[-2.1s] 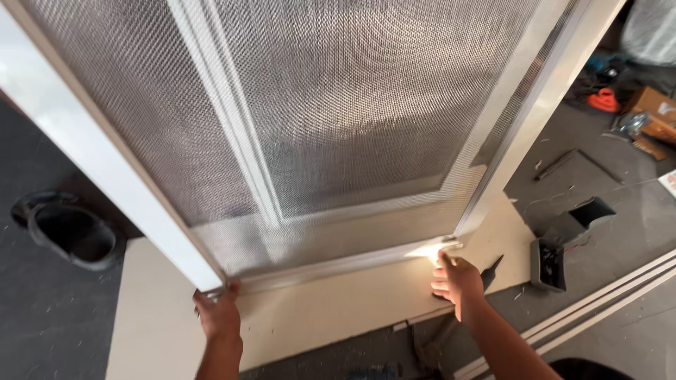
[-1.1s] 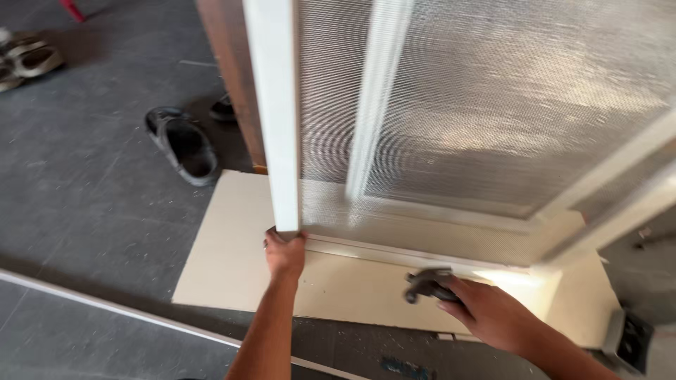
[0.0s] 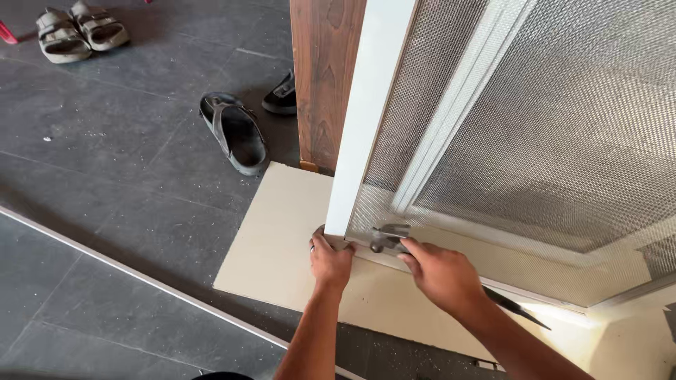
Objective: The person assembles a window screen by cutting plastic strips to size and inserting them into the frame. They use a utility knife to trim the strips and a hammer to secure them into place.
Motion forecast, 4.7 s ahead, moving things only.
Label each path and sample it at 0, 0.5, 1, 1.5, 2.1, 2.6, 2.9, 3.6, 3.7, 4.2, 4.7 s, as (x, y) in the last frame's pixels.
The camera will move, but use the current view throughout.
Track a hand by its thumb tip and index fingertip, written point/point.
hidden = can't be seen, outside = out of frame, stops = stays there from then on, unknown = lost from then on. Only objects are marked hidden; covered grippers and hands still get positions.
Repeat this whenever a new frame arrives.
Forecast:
large white-framed mesh screen: (523, 137) (532, 142) (528, 134) (518, 137) (513, 138) (504, 135) (499, 133) (483, 133) (483, 136) (487, 132) (494, 128)
claw hammer: (438, 269) (440, 269) (482, 275) (541, 296) (586, 335) (639, 351) outside outside outside (637, 341) (617, 328)
left hand: (355, 246)/(322, 227) (355, 245)/(322, 232) (353, 244)/(321, 232) (352, 245)/(322, 235) (352, 249)/(320, 239) (354, 250)/(316, 237) (355, 250)/(318, 236) (352, 250)/(318, 239) stops
right hand: (402, 258)/(404, 240) (403, 262)/(400, 245) (443, 264)/(448, 250) (498, 284)/(504, 270) (537, 318)/(533, 301) (589, 328)/(590, 314) (649, 330)/(653, 316) (648, 340)/(649, 326) (652, 334)/(654, 322) (580, 321)/(582, 308) (561, 318)/(556, 306)

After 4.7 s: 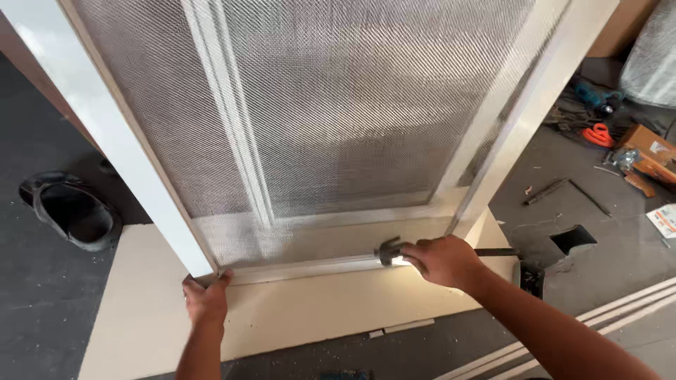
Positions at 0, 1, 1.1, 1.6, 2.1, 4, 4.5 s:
large white-framed mesh screen: (322, 116) (330, 51) (340, 56) outside outside outside outside
claw hammer: (435, 253) (430, 360) stops
left hand: (230, 272)/(194, 276) (150, 179)/(153, 179) (168, 169)/(169, 169) (456, 246)/(444, 242) (563, 346)/(544, 336) unknown
right hand: (408, 261)/(405, 251) (576, 68)/(553, 90) (599, 75)/(568, 93) outside unknown

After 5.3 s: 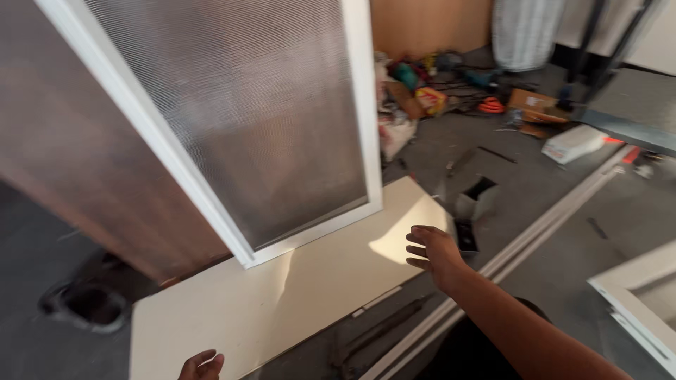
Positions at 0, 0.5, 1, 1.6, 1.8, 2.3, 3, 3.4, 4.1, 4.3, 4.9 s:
small white-framed mesh screen: (269, 111) (269, 111) (218, 141) (293, 145) (313, 120) (256, 220) (206, 210) (192, 199) stops
left hand: (224, 342)/(215, 345) outside (163, 369)/(150, 369) outside/(151, 346) outside/(175, 345) outside (26, 265)/outside outside outside/(229, 376) outside outside
right hand: (418, 229)/(414, 228) (319, 105)/(350, 104) (294, 101)/(299, 111) (368, 212)/(369, 206) (381, 229)/(386, 218) (277, 162)/(287, 176) (243, 137)/(253, 143) (307, 307)/(310, 293) (298, 345)/(298, 335) (308, 313)/(308, 308) (326, 228)/(319, 219)

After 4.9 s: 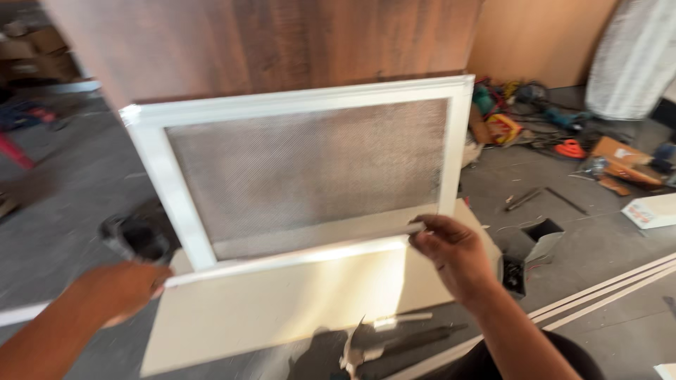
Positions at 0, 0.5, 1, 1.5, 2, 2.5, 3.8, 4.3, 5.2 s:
long white plastic strip: (174, 281) (165, 286) (173, 304) (175, 305) (189, 304) (192, 308) (215, 295) (225, 291) (207, 296)
left hand: (164, 284)/(172, 279) (284, 280)/(280, 277) (308, 296)/(310, 292) (318, 295)/(313, 295) (326, 298)/(317, 294) (326, 297)/(319, 294) (344, 288)/(337, 281) (347, 285)/(343, 280) (345, 285)/(344, 282)
right hand: (425, 230)/(420, 220) (369, 259)/(364, 255) (348, 355)/(345, 343) (323, 366)/(326, 358) (358, 295)/(354, 300) (349, 292)/(351, 298) (357, 289)/(362, 287) (357, 294)/(363, 289) (353, 290)/(359, 296)

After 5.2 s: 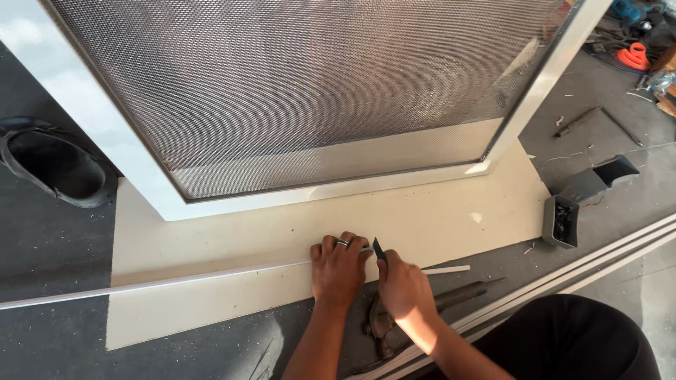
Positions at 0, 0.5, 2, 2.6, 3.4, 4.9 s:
long white plastic strip: (169, 281) (168, 278) (178, 279) (181, 279) (197, 290) (167, 282)
blue utility knife blade: (379, 251) (375, 250) (378, 245) (381, 252) (411, 260) (379, 255)
right hand: (380, 261)/(386, 265) (380, 266)/(385, 267) (379, 263)/(384, 265) (378, 267)/(384, 269) (400, 274)/(405, 266) (385, 272)/(387, 273)

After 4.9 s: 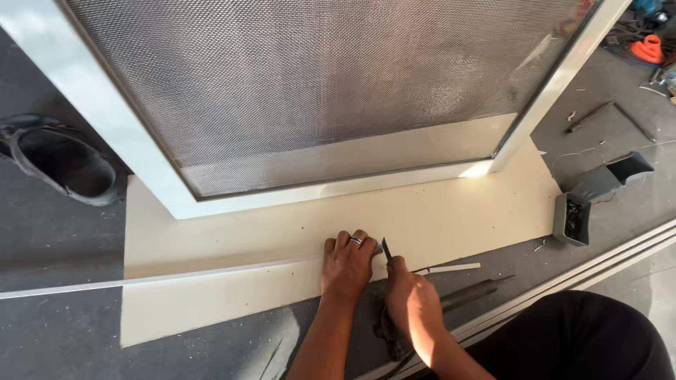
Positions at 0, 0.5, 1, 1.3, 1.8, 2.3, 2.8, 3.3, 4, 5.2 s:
long white plastic strip: (174, 277) (180, 275) (183, 285) (186, 281) (189, 276) (154, 255) (103, 290) (107, 315) (253, 198) (188, 200)
blue utility knife blade: (387, 251) (387, 247) (384, 248) (384, 246) (422, 244) (435, 245) (435, 245) (435, 245) (435, 245) (414, 238)
left hand: (371, 249)/(370, 250) (373, 250)/(371, 250) (375, 250)/(371, 249) (372, 249)/(371, 248) (373, 253)/(371, 242) (350, 237)/(348, 226) (340, 255)/(337, 245) (329, 272)/(331, 259) (159, 223)/(134, 210) (209, 202)/(185, 192)
right hand: (391, 268)/(393, 268) (390, 268)/(393, 267) (393, 270)/(396, 268) (394, 271)/(394, 269) (422, 268)/(424, 261) (403, 268)/(386, 260) (362, 275)/(357, 246) (399, 252)/(392, 248) (503, 163)/(498, 167) (420, 250)/(432, 238)

